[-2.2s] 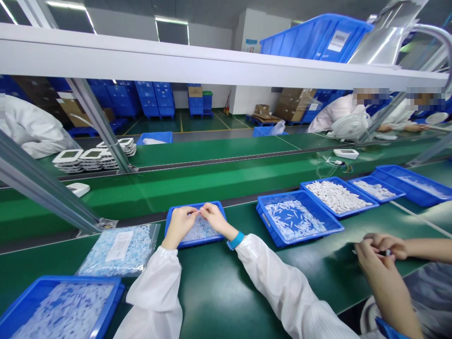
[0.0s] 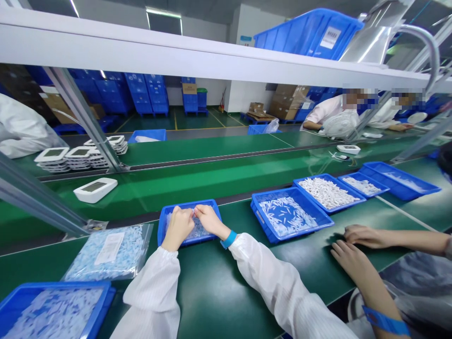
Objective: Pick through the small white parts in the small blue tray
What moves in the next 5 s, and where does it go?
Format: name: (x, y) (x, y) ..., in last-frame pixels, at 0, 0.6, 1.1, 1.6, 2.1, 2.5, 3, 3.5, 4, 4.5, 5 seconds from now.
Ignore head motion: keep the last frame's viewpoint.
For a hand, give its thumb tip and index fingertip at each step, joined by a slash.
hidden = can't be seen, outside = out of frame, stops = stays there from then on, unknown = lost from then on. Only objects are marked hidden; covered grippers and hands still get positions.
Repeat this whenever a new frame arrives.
small white plastic part: (194, 211) (195, 209) (231, 198) (266, 208) hidden hidden hidden hidden hidden hidden hidden
left hand: (189, 215)/(193, 220) (195, 212)/(194, 220) (200, 214)/(202, 213) (182, 217)/(187, 213) (180, 223)/(182, 225) (179, 215)/(179, 219) (190, 209)/(193, 210) (189, 211)/(193, 211) (191, 209)/(193, 210) (192, 210)/(195, 212) (189, 213)/(195, 219)
right hand: (195, 209)/(195, 218) (196, 206)/(200, 216) (238, 199)/(232, 203) (263, 213)/(258, 210) (205, 218)/(205, 219) (210, 215)/(208, 215) (197, 203)/(192, 210) (196, 206)/(192, 207) (193, 204)/(195, 212) (194, 205)/(197, 213) (195, 210)/(194, 217)

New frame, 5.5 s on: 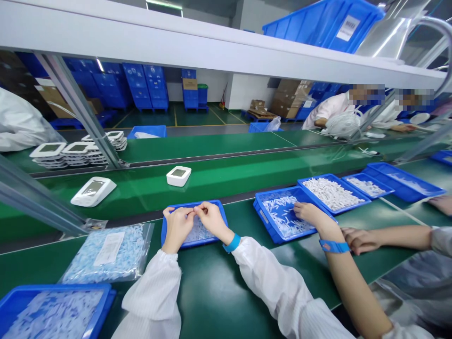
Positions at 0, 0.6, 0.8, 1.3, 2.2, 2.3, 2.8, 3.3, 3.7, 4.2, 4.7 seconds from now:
small white plastic part: (194, 211) (193, 209) (194, 211) (193, 211) (195, 212) (195, 213) (194, 211) (194, 211) (197, 210) (270, 189) hidden
left hand: (192, 211)/(197, 214) (189, 211)/(192, 214) (189, 212)/(193, 216) (188, 212)/(192, 216) (188, 217)/(194, 220) (188, 218)/(195, 221) (190, 212)/(194, 215) (190, 212)/(192, 218) (192, 214)/(196, 219) (193, 213)/(193, 211) (185, 221)/(187, 222)
right hand: (196, 208)/(196, 214) (196, 211)/(193, 215) (197, 212)/(194, 216) (197, 209)/(195, 215) (201, 215)/(195, 220) (200, 215)/(194, 221) (195, 208)/(195, 217) (196, 209)/(197, 218) (197, 210)/(198, 219) (275, 188)/(271, 192) (228, 209)/(226, 211)

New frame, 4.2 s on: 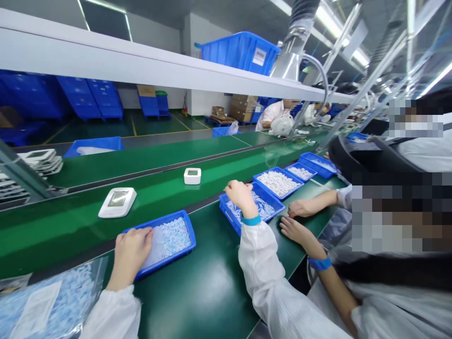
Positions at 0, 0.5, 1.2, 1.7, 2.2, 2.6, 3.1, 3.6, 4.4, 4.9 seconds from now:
left hand: (152, 232)/(153, 230) (144, 243)/(148, 243) (149, 228)/(152, 225) (150, 232)/(153, 225) (151, 233)/(153, 223) (153, 234)/(156, 225) (152, 230)/(156, 229) stops
right hand: (229, 188)/(226, 193) (188, 218)/(187, 221) (172, 235)/(171, 235) (163, 224)/(156, 226) (153, 233)/(150, 237) (157, 230)/(152, 234) (154, 223)/(159, 227) (157, 223)/(162, 228) (161, 227)/(161, 233) (157, 225)/(159, 230)

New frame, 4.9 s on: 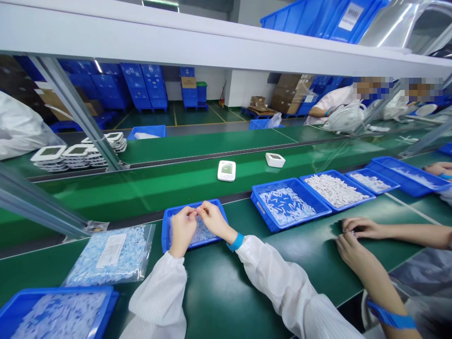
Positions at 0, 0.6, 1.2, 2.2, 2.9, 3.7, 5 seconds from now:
small white plastic part: (196, 211) (198, 210) (199, 211) (197, 208) (222, 195) hidden hidden
left hand: (194, 212)/(198, 213) (195, 212)/(198, 211) (192, 219)/(196, 220) (194, 212)/(198, 212) (191, 208)/(194, 205) (185, 222)/(192, 221) (189, 214)/(191, 216)
right hand: (199, 208)/(199, 214) (201, 205)/(203, 216) (200, 210)/(203, 219) (199, 206)/(200, 216) (226, 196)/(229, 204) (206, 222)/(205, 223) (198, 218)/(195, 220)

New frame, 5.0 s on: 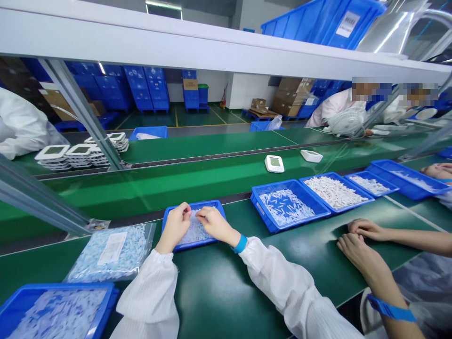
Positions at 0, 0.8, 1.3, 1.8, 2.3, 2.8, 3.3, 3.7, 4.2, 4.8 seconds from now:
small white plastic part: (194, 215) (197, 211) stops
left hand: (190, 213)/(192, 215) (195, 212)/(196, 212) (196, 213)/(196, 215) (198, 213)/(198, 216) (195, 216)/(199, 218) (198, 213)/(203, 214) (194, 213)/(196, 216) (194, 217)/(197, 221) (194, 218)/(199, 222) (197, 213)/(200, 211)
right hand: (198, 217)/(195, 219) (199, 210)/(200, 214) (199, 210)/(203, 215) (203, 211)/(204, 217) (203, 211)/(205, 217) (203, 207)/(206, 213) (201, 208)/(203, 214) (201, 210)/(203, 219) (200, 211)/(201, 220) (200, 207)/(203, 218)

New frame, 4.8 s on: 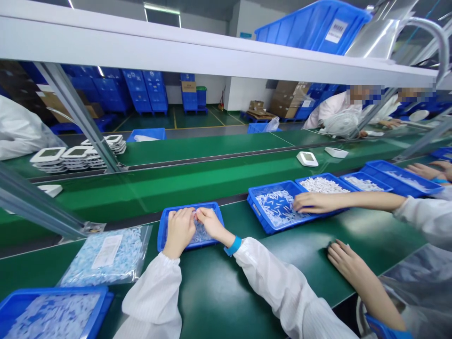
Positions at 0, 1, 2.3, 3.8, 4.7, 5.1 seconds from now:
left hand: (192, 215)/(196, 213) (188, 216)/(191, 213) (180, 215)/(184, 213) (187, 213)/(191, 209) (191, 213)/(194, 213) (190, 213)/(194, 213)
right hand: (195, 209)/(198, 220) (279, 199)/(279, 199) (203, 218)/(203, 221) (188, 209)/(187, 211) (192, 207)/(198, 211) (192, 208)/(198, 213)

